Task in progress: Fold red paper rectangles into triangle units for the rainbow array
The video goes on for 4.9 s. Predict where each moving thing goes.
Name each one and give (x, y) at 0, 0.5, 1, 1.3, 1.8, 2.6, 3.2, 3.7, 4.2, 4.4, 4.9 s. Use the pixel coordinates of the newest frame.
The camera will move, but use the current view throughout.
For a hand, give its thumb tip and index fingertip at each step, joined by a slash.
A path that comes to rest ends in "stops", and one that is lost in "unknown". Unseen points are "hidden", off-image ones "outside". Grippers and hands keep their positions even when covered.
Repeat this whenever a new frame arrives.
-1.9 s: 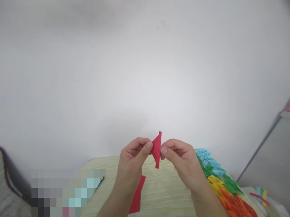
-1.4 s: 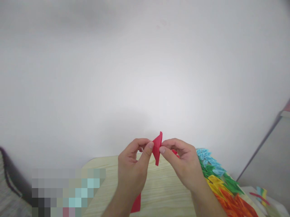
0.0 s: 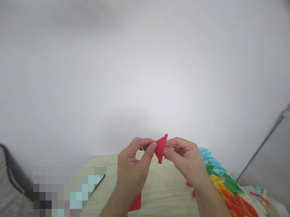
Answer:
folded red origami paper: (161, 148) (164, 148) (165, 153) (166, 157) (167, 154) (159, 153) (159, 147) stops
left hand: (156, 145)/(156, 145) (156, 147)/(158, 145) (158, 151)/(161, 145) (160, 154)/(162, 149) (160, 153)/(162, 147) (155, 145)/(155, 146) (156, 146)/(155, 139) (156, 147)/(155, 140) (156, 148)/(156, 143) (155, 146)/(154, 145) (156, 148)/(155, 142)
right hand: (163, 148)/(161, 148) (162, 149)/(161, 149) (162, 151)/(159, 154) (158, 154)/(160, 158) (160, 150)/(164, 138) (165, 149)/(158, 151) (160, 150)/(159, 150) (161, 148)/(160, 153) (161, 150)/(161, 153) (162, 149)/(161, 152) (164, 148)/(164, 153)

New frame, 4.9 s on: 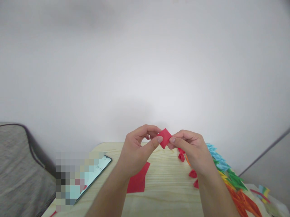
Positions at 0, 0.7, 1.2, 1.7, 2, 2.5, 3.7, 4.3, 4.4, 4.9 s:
folded red origami paper: (165, 138) (162, 142) (145, 178) outside outside outside outside outside stops
left hand: (162, 138)/(161, 132) (160, 147)/(161, 134) (137, 182)/(139, 170) outside outside outside outside outside outside outside
right hand: (170, 138)/(170, 144) (163, 149)/(163, 146) (146, 188)/(146, 166) outside/(150, 211) outside outside outside outside outside outside

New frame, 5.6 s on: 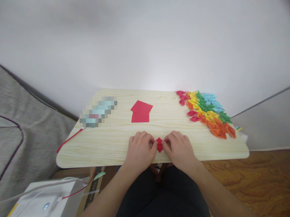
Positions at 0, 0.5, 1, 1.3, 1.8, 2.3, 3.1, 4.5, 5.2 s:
folded red origami paper: (159, 145) (159, 145) (159, 146) (159, 146) (158, 146) (158, 145) (160, 138) stops
left hand: (156, 142)/(153, 145) (155, 142)/(156, 140) (154, 144)/(159, 140) (154, 145)/(159, 140) (153, 145)/(159, 140) (151, 146)/(158, 141) (153, 139)/(155, 139) (157, 139)/(156, 142) (157, 138)/(154, 141)
right hand: (164, 141)/(166, 144) (163, 141)/(166, 144) (163, 141)/(166, 144) (165, 142)/(166, 141) (162, 143)/(165, 143) (161, 143)/(162, 142) (160, 141)/(160, 138) (166, 140)/(167, 141) (165, 138)/(167, 141)

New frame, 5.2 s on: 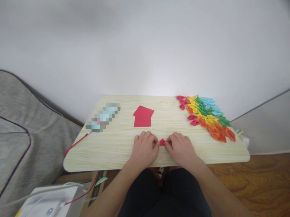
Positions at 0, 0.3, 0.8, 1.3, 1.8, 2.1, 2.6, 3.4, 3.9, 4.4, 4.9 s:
folded red origami paper: (162, 142) (162, 142) (162, 142) (162, 143) (162, 143) (163, 143) (162, 138) (170, 76) (176, 66) (172, 71) (169, 73)
left hand: (158, 142)/(156, 145) (158, 143)/(157, 144) (156, 144)/(161, 140) (157, 141)/(162, 142) (157, 142)/(164, 139) (156, 146)/(164, 143) (160, 136)/(161, 136) (168, 68)/(167, 74) (174, 64)/(174, 61) (173, 71)/(168, 70) (169, 69)/(169, 74)
right hand: (167, 141)/(169, 144) (166, 141)/(169, 144) (167, 143)/(167, 143) (169, 143)/(167, 143) (170, 144)/(167, 144) (168, 145)/(166, 144) (164, 137)/(164, 135) (173, 76)/(176, 67) (178, 63)/(177, 66) (175, 72)/(169, 71) (171, 75)/(168, 77)

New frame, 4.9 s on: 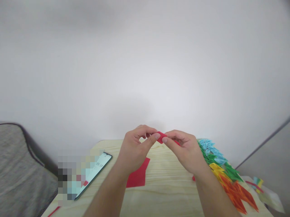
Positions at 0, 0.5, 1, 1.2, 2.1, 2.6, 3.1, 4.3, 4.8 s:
folded red origami paper: (161, 137) (162, 141) (162, 142) (161, 138) (162, 143) (162, 144) (163, 142) (164, 141) (165, 142)
left hand: (160, 134)/(161, 137) (161, 139)/(164, 142) (161, 138)/(163, 141) (157, 134)/(159, 135) (159, 149)/(162, 145) (158, 151)/(159, 151) (159, 145)/(157, 141) (162, 143)/(161, 147) (162, 143)/(159, 149)
right hand: (163, 139)/(161, 139) (165, 140)/(164, 140) (167, 138)/(166, 139) (168, 136)/(169, 138) (164, 150)/(162, 149) (164, 149)/(162, 149) (166, 144)/(170, 141) (167, 144)/(166, 143) (168, 144)/(169, 148)

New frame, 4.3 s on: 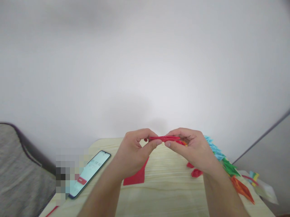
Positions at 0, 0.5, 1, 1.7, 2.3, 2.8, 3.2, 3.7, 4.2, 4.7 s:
folded red origami paper: (164, 139) (164, 139) (165, 138) (164, 137) (165, 140) (166, 171) (166, 195) (167, 197) stops
left hand: (161, 140)/(160, 144) (161, 140)/(158, 146) (162, 140)/(161, 143) (160, 139)/(160, 141) (162, 141)/(162, 146) (158, 171)/(161, 170) (160, 197)/(164, 200) (161, 202)/(166, 204) (161, 203)/(167, 202) (163, 203)/(168, 203)
right hand: (167, 141)/(165, 140) (168, 141)/(169, 146) (170, 141)/(172, 146) (173, 138)/(173, 139) (168, 141)/(167, 143) (169, 174)/(167, 172) (173, 194)/(169, 195) (172, 200)/(167, 199) stops

